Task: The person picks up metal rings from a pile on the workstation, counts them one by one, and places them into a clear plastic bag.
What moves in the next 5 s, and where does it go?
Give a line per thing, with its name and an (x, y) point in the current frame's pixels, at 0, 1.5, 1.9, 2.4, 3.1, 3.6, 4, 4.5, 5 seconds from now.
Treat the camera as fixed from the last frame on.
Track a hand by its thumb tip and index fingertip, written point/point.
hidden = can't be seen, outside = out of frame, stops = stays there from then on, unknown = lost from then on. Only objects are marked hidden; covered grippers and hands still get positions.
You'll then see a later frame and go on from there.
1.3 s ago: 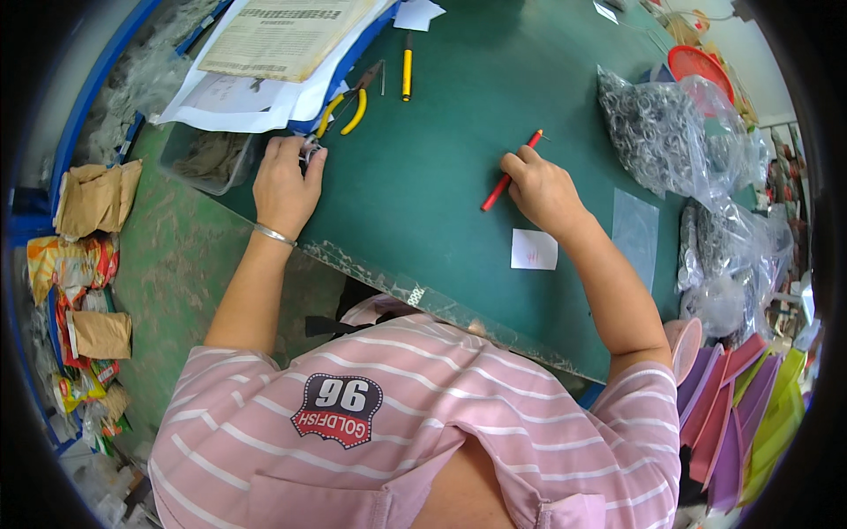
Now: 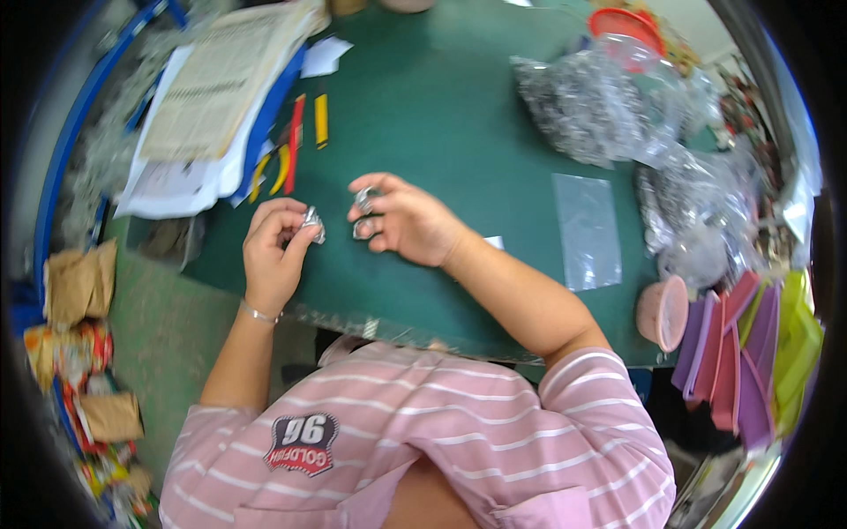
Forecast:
white paper label: (494, 243) (466, 261) (625, 135) (600, 126) (553, 71) stops
large open bag of metal rings: (596, 103) (596, 103) (596, 103) (617, 101) (580, 83) stops
small empty clear plastic bag: (586, 230) (586, 230) (586, 230) (586, 230) (587, 236) (506, 217) (418, 76) (410, 72) (410, 72)
left hand: (318, 226)/(310, 222) (456, 262)/(454, 244) (514, 196)/(503, 178) (603, 88)/(590, 110) (555, 7)/(547, 24) (352, 115)/(342, 94) (301, 120)/(303, 103) (318, 134)/(338, 113) (510, 210)/(515, 204)
right hand: (370, 194)/(359, 189) (485, 264)/(482, 248) (638, 142)/(632, 134) (642, 89)/(653, 94) (604, 232)/(624, 234) (550, 224)/(554, 228) (431, 89)/(436, 95) (614, 266)/(632, 253) (652, 325)/(654, 315)

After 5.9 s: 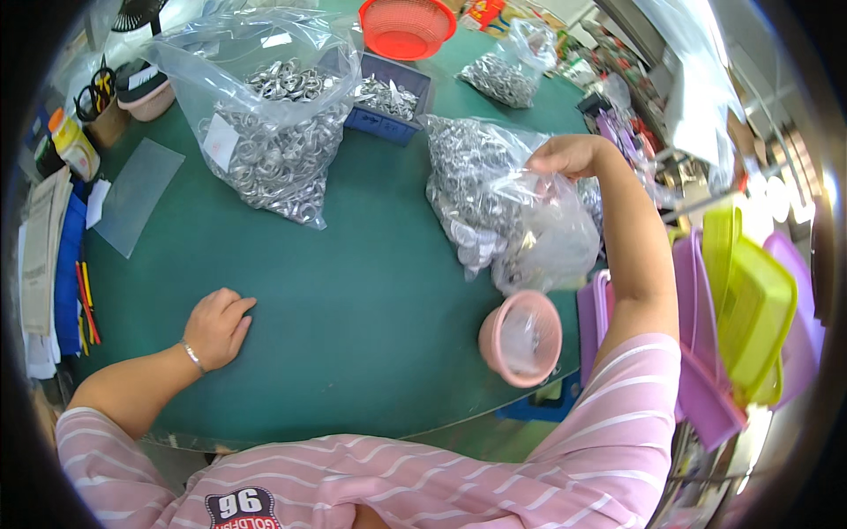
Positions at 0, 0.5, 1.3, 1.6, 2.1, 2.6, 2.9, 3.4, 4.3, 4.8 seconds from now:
clear plastic bag for metal rings: (508, 69) (507, 73) (503, 96) (535, 109) (580, 136) (593, 209) (259, 381) (205, 355) (226, 313) (229, 311)
left hand: (245, 320)/(250, 303) (237, 340)/(243, 319) (236, 339)/(243, 320) (236, 335)/(243, 314) (243, 332)/(246, 312) (262, 331)/(245, 275) (229, 455)/(125, 353) (208, 413)/(163, 327) (198, 394)/(171, 349) (194, 396)/(173, 399)
right hand: (526, 160)/(528, 166) (535, 69)/(552, 58) (549, 70)/(548, 76) (589, 75)/(584, 77) (672, 102)/(667, 103) (793, 168)/(788, 150) (413, 217)/(408, 212) (235, 423)/(261, 304) (281, 376)/(344, 277) (336, 384)/(339, 350)

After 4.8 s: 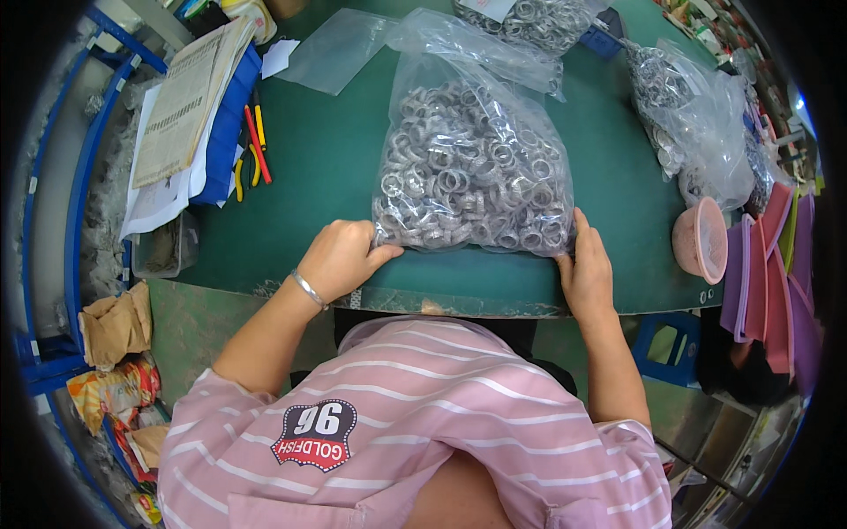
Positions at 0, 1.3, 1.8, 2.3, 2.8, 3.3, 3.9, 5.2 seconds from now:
clear plastic bag for metal rings: (472, 152) (472, 180) (500, 201) (526, 81) (486, 101) (511, 85) (485, 85) (397, 106)
left hand: (395, 247)/(361, 252) (378, 251)/(362, 278) (313, 236)/(290, 295) outside/(212, 40) (444, 104)/(439, 82) (408, 73)/(416, 97) (321, 64)/(349, 73) (424, 266)/(368, 162)
right hand: (558, 251)/(580, 209) (560, 251)/(570, 227) (643, 243)/(656, 232) (734, 89)/(742, 83) (538, 102)/(551, 87) (643, 108)/(615, 114) (515, 187)/(592, 112) (489, 206)/(489, 180)

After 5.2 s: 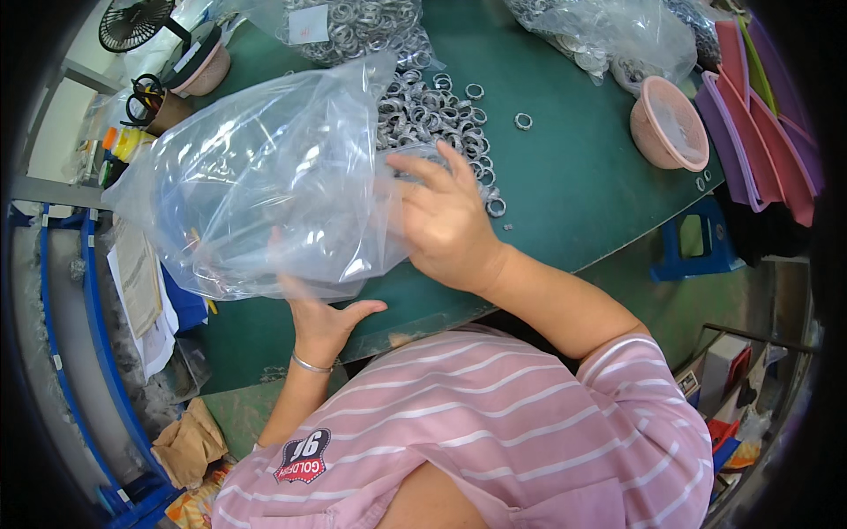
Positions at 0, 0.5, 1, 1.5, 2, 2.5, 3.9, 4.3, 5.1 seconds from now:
clear plastic bag for metal rings: (271, 185) (288, 191) (286, 203) (294, 209) (292, 211) (289, 213) (281, 200) (274, 195) (286, 215)
metal ring: (523, 120) (524, 120) (500, 230) (492, 250) (487, 259) (474, 266) stops
metal ring: (496, 206) (496, 206) (496, 206) (496, 206) (496, 206) (496, 214) (486, 242) stops
metal ring: hidden hidden hidden hidden hidden hidden (499, 189) (499, 189) (517, 200)
left hand: (380, 302)/(283, 240) (363, 284)/(330, 252) (360, 285)/(327, 259) (351, 281)/(342, 263) (349, 285)/(341, 266) (349, 286)/(329, 261) (350, 279)/(334, 259) (350, 283)/(323, 255) (351, 284)/(339, 265)
right hand: (398, 226)/(379, 206) (524, 131)/(528, 122) (502, 243)/(519, 209) (491, 264)/(516, 224) (483, 274)/(502, 249) (502, 214)/(507, 203) (550, 198)/(547, 191) (682, 118)/(683, 111) (518, 212)/(529, 193)

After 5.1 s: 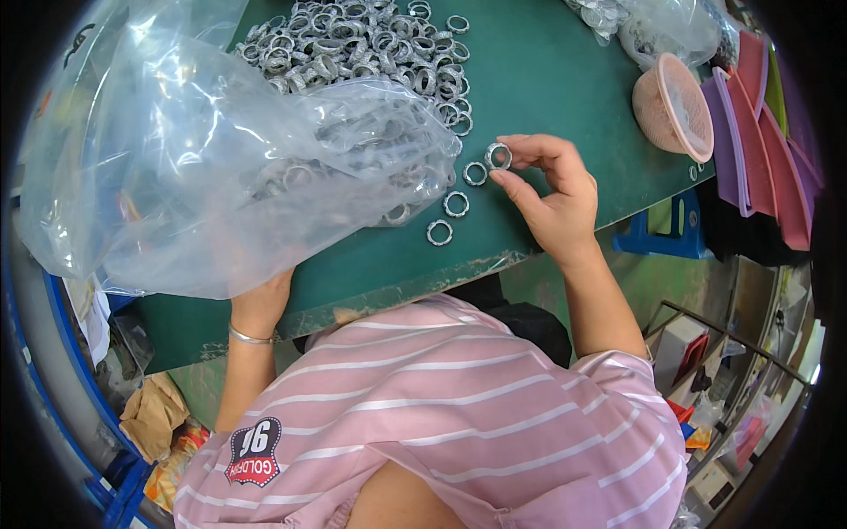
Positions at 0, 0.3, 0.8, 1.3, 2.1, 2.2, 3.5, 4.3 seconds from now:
clear plastic bag for metal rings: (218, 165) (218, 164) (222, 164) (224, 163) (221, 151) (222, 150) (144, 118) (71, 144)
metal ring: (455, 204) (455, 204) (455, 204) (479, 188) (487, 202) stops
metal ring: (498, 156) (498, 184) (488, 213) stops
left hand: (292, 245)/(279, 222) (295, 247)/(271, 226) (290, 250)/(287, 225) (299, 254)/(267, 224) (264, 238)/(228, 213) (262, 235)/(231, 213) (152, 196)/(134, 171) (68, 105)/(81, 64)
right hand: (498, 171)/(516, 151) (496, 202)/(519, 178) (491, 185)/(490, 169) (483, 199)/(491, 185) (536, 195)/(535, 187) (542, 193)/(540, 184) (187, 280)/(164, 261) (473, 206)/(430, 158)

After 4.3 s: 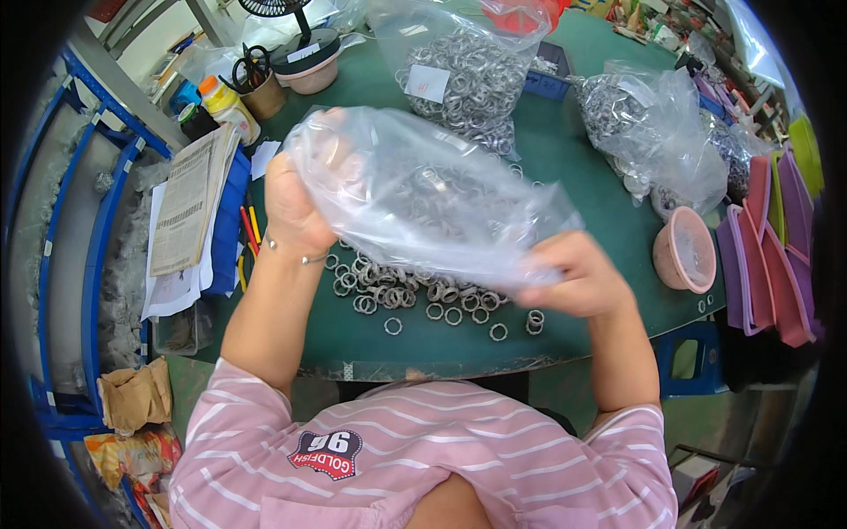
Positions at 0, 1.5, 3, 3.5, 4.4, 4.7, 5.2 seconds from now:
clear plastic bag for metal rings: (430, 198) (578, 148) (578, 162) stops
metal ring: hidden hidden (475, 288) (446, 280) (428, 291) (433, 294) hidden
metal ring: hidden hidden hidden hidden (474, 267) (468, 283) hidden
left hand: (310, 130)/(336, 114) (527, 180)/(526, 170) (461, 287)/(473, 274) (445, 283)/(460, 266) (425, 287)/(422, 278) (429, 290)/(425, 278) (431, 257)/(439, 234)
right hand: (531, 302)/(514, 273) (606, 164)/(609, 120) (542, 289)/(541, 283) (545, 175)/(544, 139) (475, 264)/(475, 255) (466, 278)/(454, 275) (510, 210)/(497, 184)

